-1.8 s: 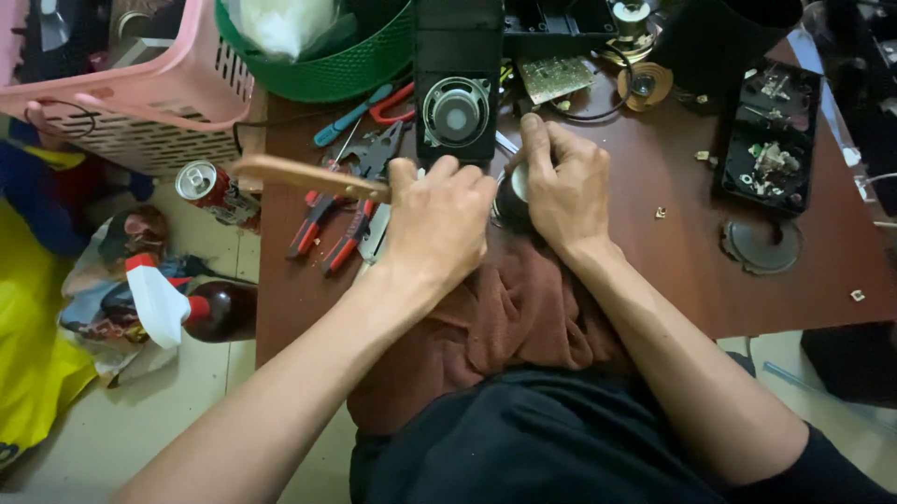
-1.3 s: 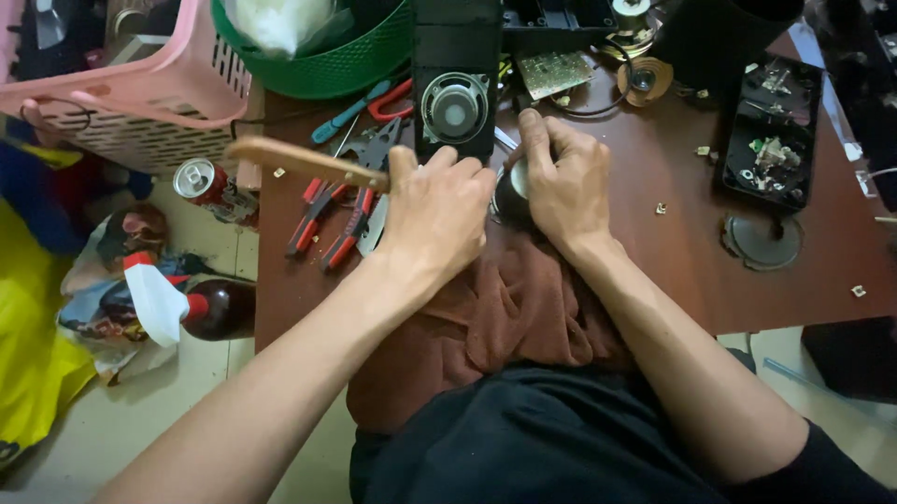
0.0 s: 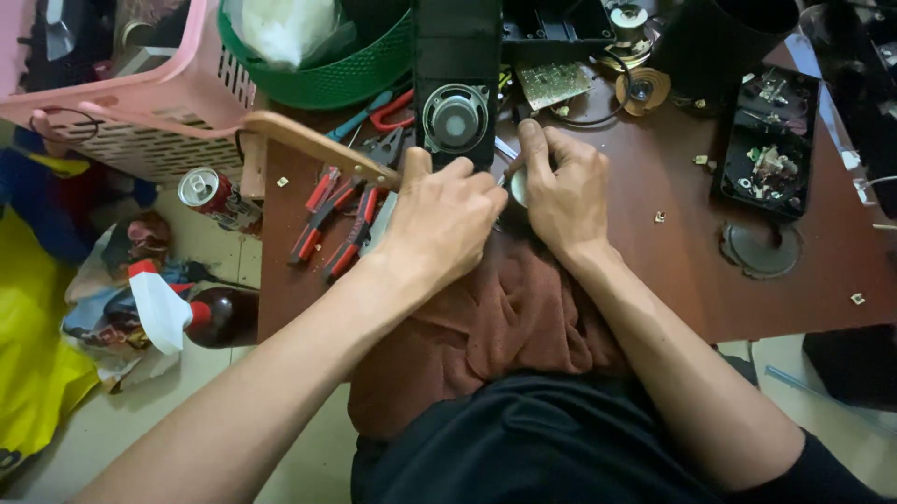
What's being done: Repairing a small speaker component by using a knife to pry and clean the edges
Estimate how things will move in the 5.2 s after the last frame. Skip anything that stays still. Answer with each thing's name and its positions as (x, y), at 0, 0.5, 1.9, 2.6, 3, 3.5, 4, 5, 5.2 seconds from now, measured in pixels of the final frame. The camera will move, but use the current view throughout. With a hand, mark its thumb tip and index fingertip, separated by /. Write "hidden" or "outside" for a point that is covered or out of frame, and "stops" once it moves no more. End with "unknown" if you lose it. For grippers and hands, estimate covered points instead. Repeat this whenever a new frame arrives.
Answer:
wooden-handled knife: (374, 171) (364, 191) (367, 184) (369, 177) (342, 229) (365, 168) (366, 176) (363, 178) (370, 166)
left hand: (481, 209)/(490, 212) (476, 207)/(481, 207) (479, 214)/(482, 206) (475, 211)/(482, 210) (464, 188)/(476, 181) (468, 204)/(474, 204) (474, 210)/(480, 215) (469, 206)/(477, 207) (475, 213)/(481, 214)
right hand: (532, 123)/(517, 168) (527, 122)/(511, 168) (525, 118)/(514, 165) (527, 117)/(518, 165) (521, 124)/(520, 155) (506, 175)/(527, 162) stops

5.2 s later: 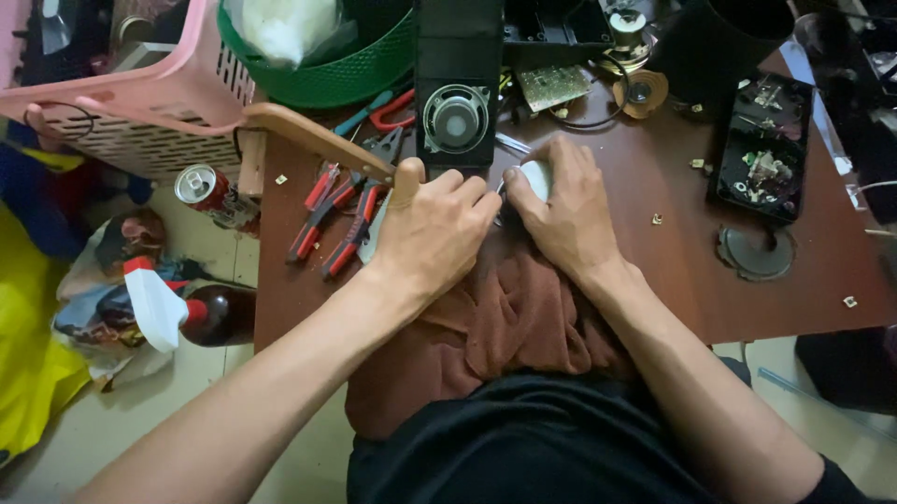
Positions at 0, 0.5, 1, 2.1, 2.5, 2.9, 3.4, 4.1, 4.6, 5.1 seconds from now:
wooden-handled knife: (370, 165) (343, 197) (362, 191) (370, 213) (369, 215) (360, 226) (356, 216) (366, 214) (354, 228) (366, 215)
left hand: (475, 214)/(480, 215) (472, 191)/(464, 189) (486, 203)/(484, 200) (481, 226)/(483, 232) (480, 230)/(482, 233) (477, 235)/(475, 236) (474, 221)/(466, 230) (476, 228)/(476, 238) (466, 221)/(464, 230) (475, 221)/(477, 231)
right hand: (506, 173)/(530, 166) (504, 222)/(526, 165) (530, 200)/(551, 159) (511, 209)/(527, 170) (510, 209)/(526, 168) (510, 201)/(531, 164) (506, 207)/(524, 168) stops

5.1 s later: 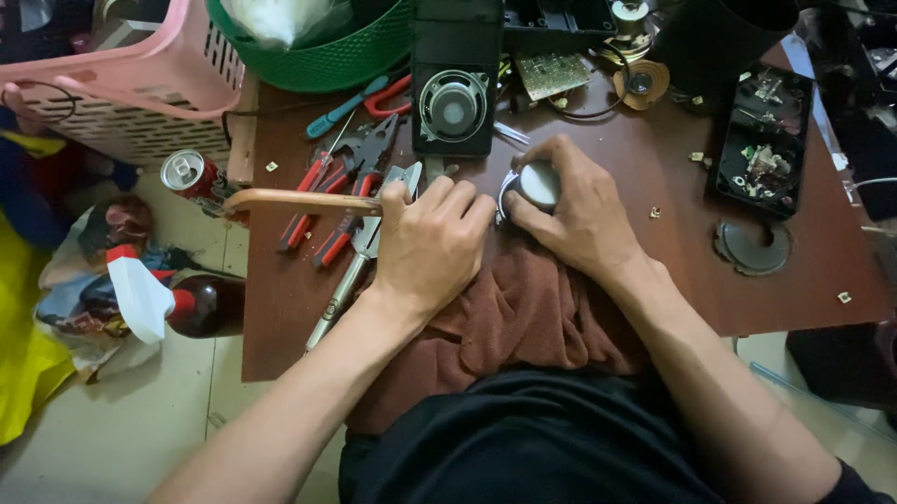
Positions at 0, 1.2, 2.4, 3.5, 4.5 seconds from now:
wooden-handled knife: (360, 204) (370, 188) (371, 190) (356, 232) (383, 265)
small round speaker driver: (534, 188) (531, 191) (534, 189) (551, 182) (575, 196)
left hand: (472, 212)/(475, 222) (478, 205)/(487, 204) (483, 207)/(491, 209) (489, 180)/(481, 181) (529, 163)/(521, 183)
right hand: (505, 197)/(525, 161) (502, 202)/(522, 165) (507, 197)/(525, 160) (508, 193)/(569, 153) (567, 173)/(589, 187)

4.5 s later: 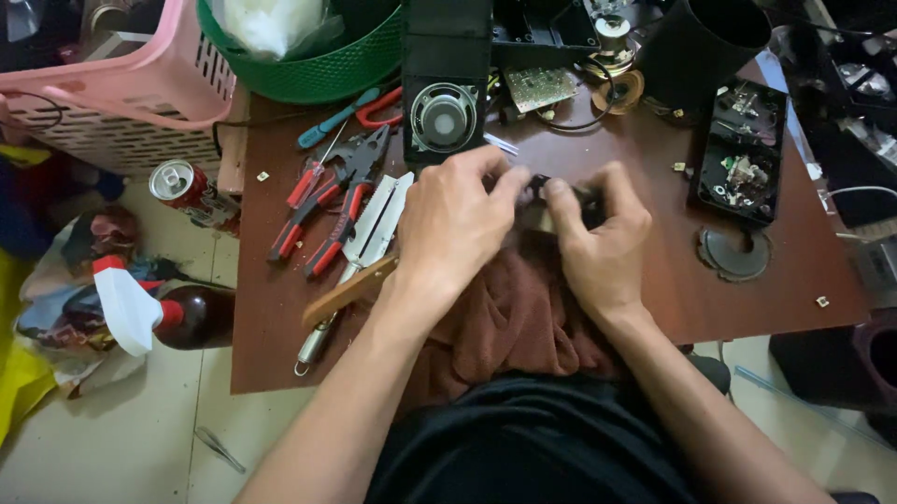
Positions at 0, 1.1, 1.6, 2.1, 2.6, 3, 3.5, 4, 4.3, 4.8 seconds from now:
wooden-handled knife: (376, 273) (407, 186) (413, 158) (393, 185) (378, 177) (393, 152) (393, 178) (373, 211) (399, 213) (383, 212)
small round speaker driver: (563, 204) (570, 184) (579, 182) (572, 203) (561, 214) (562, 218) (562, 214) (553, 216) (565, 213) (568, 204)
left hand: (519, 172)/(511, 192) (528, 158)/(533, 159) (542, 141)/(543, 145) (515, 176)/(523, 182) (503, 189)/(507, 209) (523, 187)/(524, 196) (529, 206)/(515, 196) (503, 198)/(506, 211) (543, 198)/(539, 214) (524, 173)/(525, 191)
right hand: (556, 182)/(577, 196) (558, 179)/(574, 191) (564, 184)/(585, 187) (553, 190)/(586, 188) (540, 212)/(574, 194) (539, 218)/(566, 196) (543, 214)/(566, 192) (534, 218)/(563, 177) (572, 201)/(578, 151) (518, 242)/(556, 144)

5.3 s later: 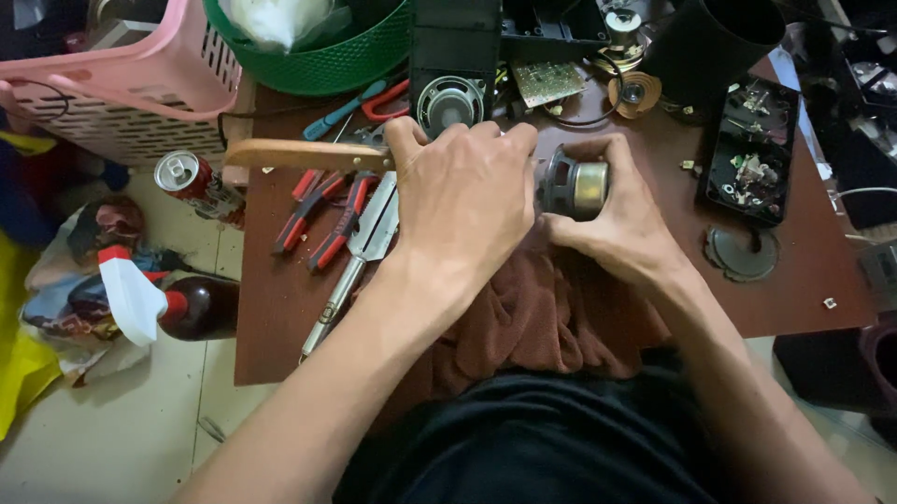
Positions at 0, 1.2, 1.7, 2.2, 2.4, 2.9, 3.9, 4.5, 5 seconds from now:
wooden-handled knife: (371, 158) (365, 170) (358, 141) (361, 162) (364, 174) (363, 173) (379, 165) stops
small round speaker driver: (573, 188) (553, 196) (551, 197) (542, 193) (537, 195) (531, 194) stops
left hand: (523, 161)/(520, 164) (495, 177)/(503, 181) (498, 168)/(502, 175) (509, 188)/(489, 180) (493, 191)/(475, 193) (486, 190)/(480, 182) (489, 198)/(478, 205) (489, 189)/(486, 197) (489, 192)/(485, 198)
right hand: (535, 222)/(565, 150) (513, 235)/(558, 158) (514, 238)/(557, 162) (501, 217)/(546, 163) (497, 218)/(542, 168) (491, 219)/(535, 166) (491, 211)/(535, 169) stops

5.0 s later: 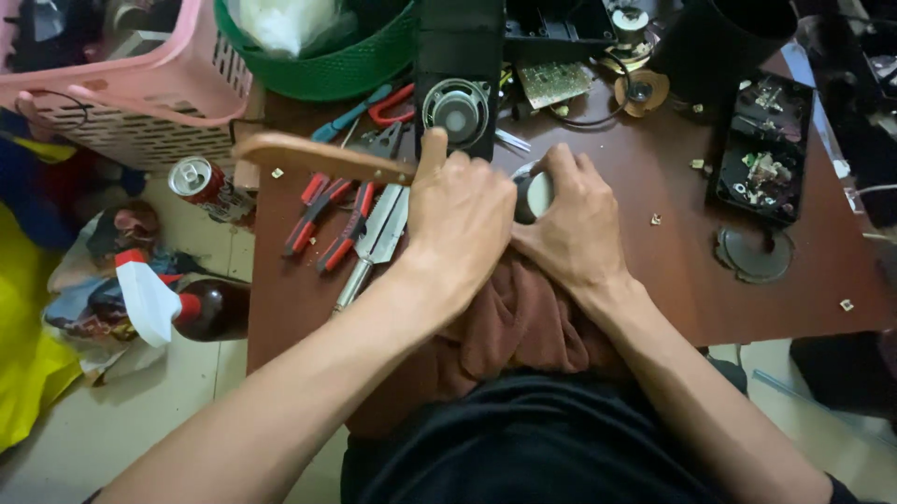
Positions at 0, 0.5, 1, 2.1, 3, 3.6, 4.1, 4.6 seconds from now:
wooden-handled knife: (388, 171) (385, 186) (382, 189) (381, 180) (384, 174) (386, 258) (393, 246) (400, 208)
small round speaker driver: (533, 193) (529, 193) (528, 193) (527, 193) (528, 195) (565, 190) stops
left hand: (493, 194)/(490, 199) (489, 201)/(486, 205) (495, 206)/(486, 204) (488, 197)/(485, 202) (492, 187)/(489, 190) (527, 200)/(499, 185) (506, 198)/(501, 197) (516, 174)/(522, 166)
right hand: (489, 216)/(538, 175) (492, 212)/(538, 175) (497, 210)/(539, 172) (495, 206)/(537, 174) (493, 212)/(537, 175) (534, 196)/(595, 129) (535, 203)/(592, 128) (525, 207)/(585, 132)

